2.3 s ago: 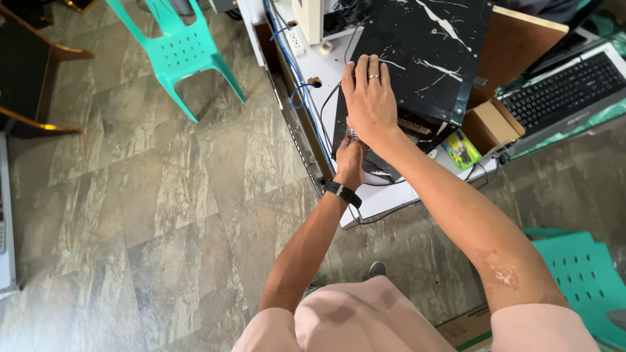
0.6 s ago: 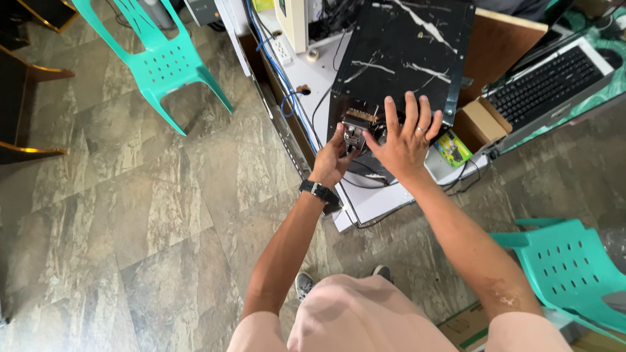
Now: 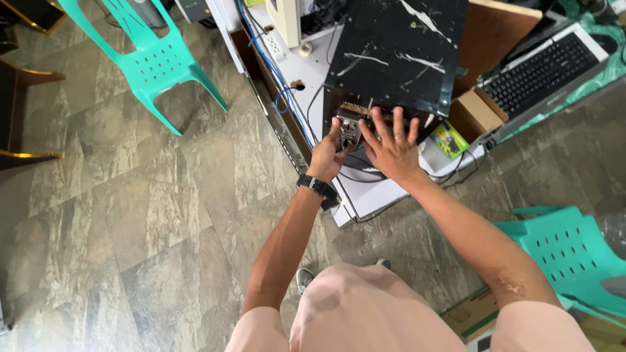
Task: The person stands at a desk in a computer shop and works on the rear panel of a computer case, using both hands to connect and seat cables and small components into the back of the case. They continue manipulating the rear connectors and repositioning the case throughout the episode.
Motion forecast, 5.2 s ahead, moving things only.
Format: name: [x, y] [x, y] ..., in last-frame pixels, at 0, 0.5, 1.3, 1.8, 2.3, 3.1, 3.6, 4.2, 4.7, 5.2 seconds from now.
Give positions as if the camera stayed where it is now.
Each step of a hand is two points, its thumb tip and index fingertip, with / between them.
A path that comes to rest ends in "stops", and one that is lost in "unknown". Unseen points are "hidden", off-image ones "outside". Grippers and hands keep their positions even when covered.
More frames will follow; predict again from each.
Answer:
black marble-patterned case: [391, 66] [394, 71] [392, 77] [396, 74] [401, 78] stops
silver metal coin acceptor module: [349, 128] [350, 133] [351, 135] [354, 132] [356, 134] [360, 133] [362, 136] [359, 140] [356, 137] [355, 133]
left hand: [333, 117]/[347, 125] [334, 122]/[348, 128] [336, 124]/[347, 125] [339, 121]/[351, 131] [341, 124]/[350, 136] [345, 125]/[352, 138] [348, 126]/[349, 137] [324, 142]/[329, 145] [340, 130]/[340, 136] [345, 123]/[343, 139]
right hand: [364, 137]/[357, 116] [359, 139]/[353, 120] [355, 138]/[345, 124] [355, 156]/[367, 142] [370, 129]/[358, 139] [373, 131]/[355, 140] [381, 137]/[366, 143] [377, 147]/[367, 150] [371, 132]/[362, 138] [366, 128]/[357, 135]

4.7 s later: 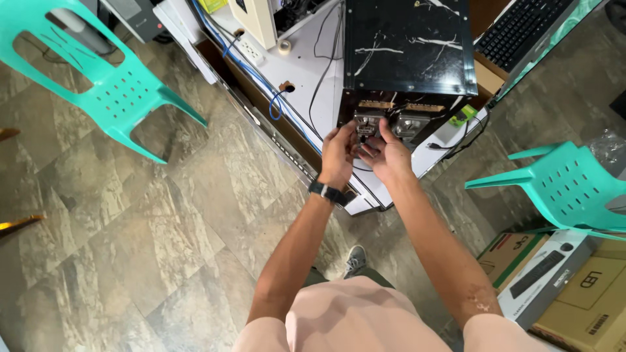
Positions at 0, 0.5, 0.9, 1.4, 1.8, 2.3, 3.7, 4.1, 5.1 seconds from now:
left hand: [350, 121]/[349, 127] [354, 112]/[351, 129] [355, 107]/[356, 125] [355, 108]/[338, 124] [353, 109]/[339, 124] [349, 116]/[344, 123] [351, 129]/[375, 110] [355, 127]/[373, 108] [360, 127]/[376, 106]
right hand: [384, 116]/[373, 124] [379, 113]/[365, 121] [377, 107]/[366, 117] [369, 157]/[369, 139] [369, 136]/[368, 115] [367, 131]/[368, 113] stops

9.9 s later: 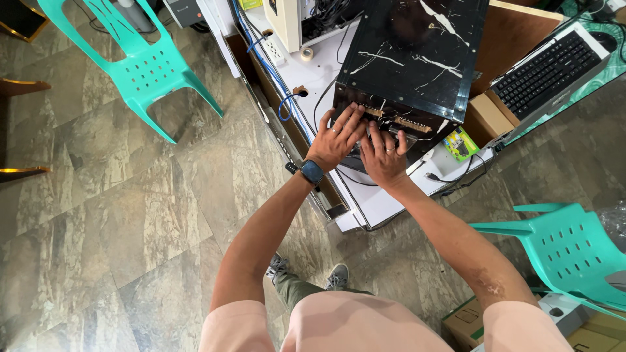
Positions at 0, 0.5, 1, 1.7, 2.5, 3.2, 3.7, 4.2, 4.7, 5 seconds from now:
black marble-patterned case: [408, 69] [408, 69] [409, 69] [408, 68] [411, 68] [412, 63] [415, 61] [413, 58] [408, 62] [406, 61]

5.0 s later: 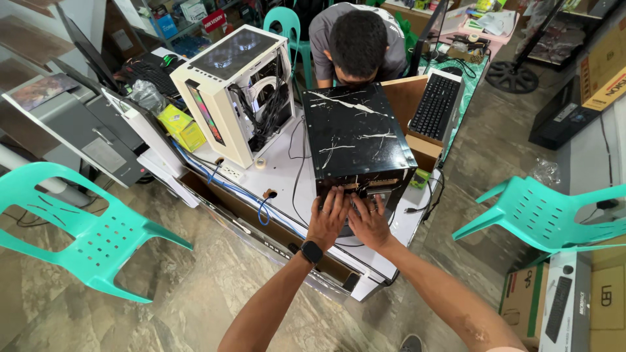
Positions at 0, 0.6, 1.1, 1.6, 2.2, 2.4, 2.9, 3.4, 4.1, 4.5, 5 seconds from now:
left hand: [341, 215]/[348, 191] [340, 214]/[348, 194] [328, 209]/[343, 194] [334, 220]/[315, 194] [334, 219]/[314, 193] [339, 219]/[305, 199] [332, 204]/[314, 191] [330, 206]/[314, 190] [324, 202]/[335, 173] stops
right hand: [346, 211]/[343, 198] [346, 212]/[341, 199] [346, 211]/[339, 196] [347, 218]/[342, 202] [347, 204]/[359, 167] [348, 204]/[360, 168] [348, 204]/[360, 169] [352, 205]/[359, 170] [352, 205]/[363, 173] [349, 227]/[349, 191] [345, 217]/[346, 190]

